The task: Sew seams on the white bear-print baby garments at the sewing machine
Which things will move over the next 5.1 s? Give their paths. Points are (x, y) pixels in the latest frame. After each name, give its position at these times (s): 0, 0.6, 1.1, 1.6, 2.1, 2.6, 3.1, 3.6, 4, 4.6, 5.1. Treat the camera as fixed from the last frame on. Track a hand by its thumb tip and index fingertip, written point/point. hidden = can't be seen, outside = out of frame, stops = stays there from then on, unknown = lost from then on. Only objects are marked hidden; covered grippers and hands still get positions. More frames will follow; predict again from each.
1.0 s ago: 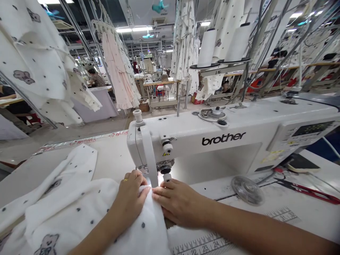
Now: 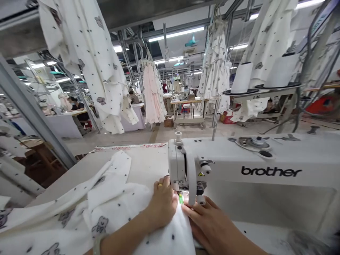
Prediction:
white bear-print garment: (106, 209) (91, 224) (121, 215) (125, 208) (127, 200) (132, 200) (128, 202) (129, 202) (130, 201) (136, 201) (130, 200)
left hand: (172, 195)/(175, 201) (179, 242)/(184, 222) (162, 209)/(166, 211) (172, 236)/(187, 236) (180, 241)/(187, 218) (163, 209)/(169, 211) (166, 222)/(176, 220) (169, 229)/(186, 226) (174, 221)/(184, 224) (179, 228)/(187, 230) (170, 235)/(190, 229)
right hand: (190, 223)/(180, 211) (190, 251)/(204, 248) outside outside outside outside (191, 241)/(184, 235) (194, 247)/(189, 243) (193, 250)/(200, 250) outside/(202, 254) (196, 241)/(191, 227)

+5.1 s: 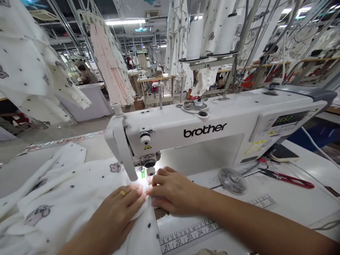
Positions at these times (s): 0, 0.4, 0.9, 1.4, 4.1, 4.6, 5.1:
white bear-print garment: (69, 198) (69, 193) (52, 207) (64, 209) outside outside outside
left hand: (130, 210)/(149, 197) (131, 190)/(143, 185) (133, 227)/(138, 195) (123, 197)/(130, 178) unknown
right hand: (153, 205)/(149, 195) (150, 202)/(146, 184) (167, 248)/(160, 230) outside/(202, 253) outside outside outside

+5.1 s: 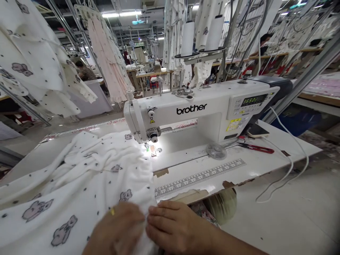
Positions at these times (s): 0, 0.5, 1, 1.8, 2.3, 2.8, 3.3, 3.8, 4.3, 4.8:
white bear-print garment: (85, 191) (91, 177) (100, 164) (100, 162) (97, 160) (97, 162) (94, 164) (99, 158) (98, 162) (97, 162)
left hand: (136, 203)/(141, 198) (132, 160)/(131, 166) (147, 164)/(153, 156) (141, 164)/(151, 158) (141, 161)/(140, 160) (132, 163)/(135, 162) (139, 164)/(153, 157) (139, 156)/(147, 156) (139, 159)/(147, 156) (148, 168)/(148, 158)
right hand: (152, 232)/(150, 231) (167, 223)/(176, 229) (165, 207)/(173, 200) (162, 199)/(161, 198) (158, 185)/(159, 187) (160, 184)/(159, 188) (159, 179)/(160, 185) (154, 167)/(158, 174) (155, 164)/(157, 168) (156, 157)/(151, 156)

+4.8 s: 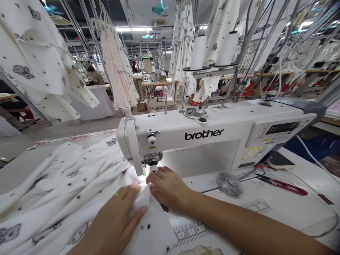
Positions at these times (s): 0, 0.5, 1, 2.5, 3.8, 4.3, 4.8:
white bear-print garment: (74, 195) (62, 194) (66, 194) (69, 195) (68, 188) (73, 187) (68, 191)
left hand: (141, 203)/(143, 187) (127, 190)/(131, 193) (141, 181)/(131, 193) (127, 205)/(149, 196) (118, 195)/(136, 183) (128, 213)/(142, 202) (134, 210)/(149, 201)
right hand: (153, 186)/(147, 185) (146, 190)/(146, 192) (156, 201)/(148, 203) (152, 201)/(149, 193) (153, 226)/(146, 214) (156, 246)/(154, 231) (155, 249)/(153, 232)

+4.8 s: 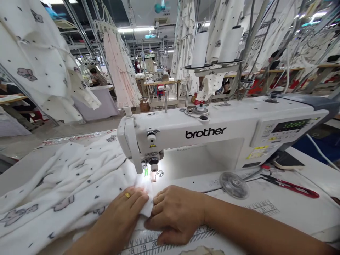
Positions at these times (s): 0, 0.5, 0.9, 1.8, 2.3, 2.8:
white bear-print garment: (72, 188) (68, 182) (69, 181) (69, 181) (73, 176) (67, 180)
left hand: (135, 208)/(150, 200) (132, 195)/(141, 194) (133, 193)/(146, 187) (142, 194)/(149, 201) (138, 196)/(150, 195) (131, 185)/(146, 176)
right hand: (156, 247)/(154, 230) (152, 228)/(149, 214) (153, 227)/(146, 211) (156, 204)/(155, 201) (155, 203)/(153, 196) (153, 195)/(150, 181)

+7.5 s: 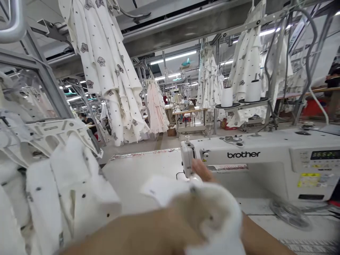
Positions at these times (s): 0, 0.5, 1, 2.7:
white bear-print fabric piece: (210, 209) (206, 206) (167, 227) (176, 202)
right hand: (200, 220)/(201, 167) (222, 199)/(221, 204) unknown

